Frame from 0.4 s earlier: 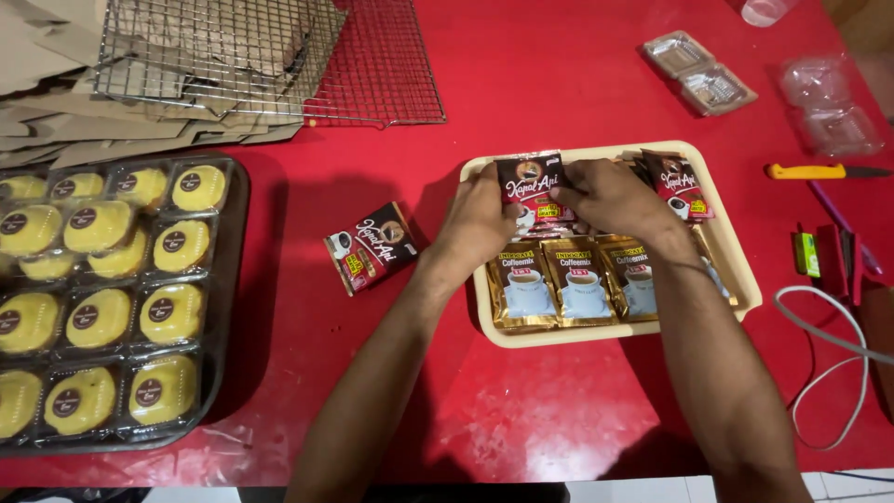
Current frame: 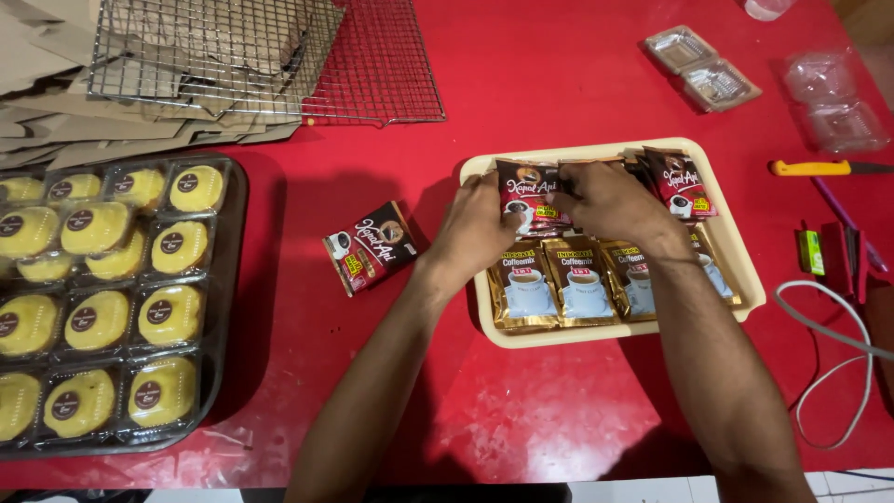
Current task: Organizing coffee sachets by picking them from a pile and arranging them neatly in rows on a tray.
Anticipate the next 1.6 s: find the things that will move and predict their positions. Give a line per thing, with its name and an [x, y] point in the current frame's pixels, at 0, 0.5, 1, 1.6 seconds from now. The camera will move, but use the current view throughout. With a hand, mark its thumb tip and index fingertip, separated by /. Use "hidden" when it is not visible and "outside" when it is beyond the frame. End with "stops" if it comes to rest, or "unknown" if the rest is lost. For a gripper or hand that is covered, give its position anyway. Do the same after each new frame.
left hand: [521, 228]/[506, 193] [515, 240]/[499, 212] [470, 215]/[441, 178] [512, 235]/[508, 211]
right hand: [549, 199]/[557, 188] [548, 207]/[545, 186] [547, 199]/[541, 182] [538, 214]/[543, 186]

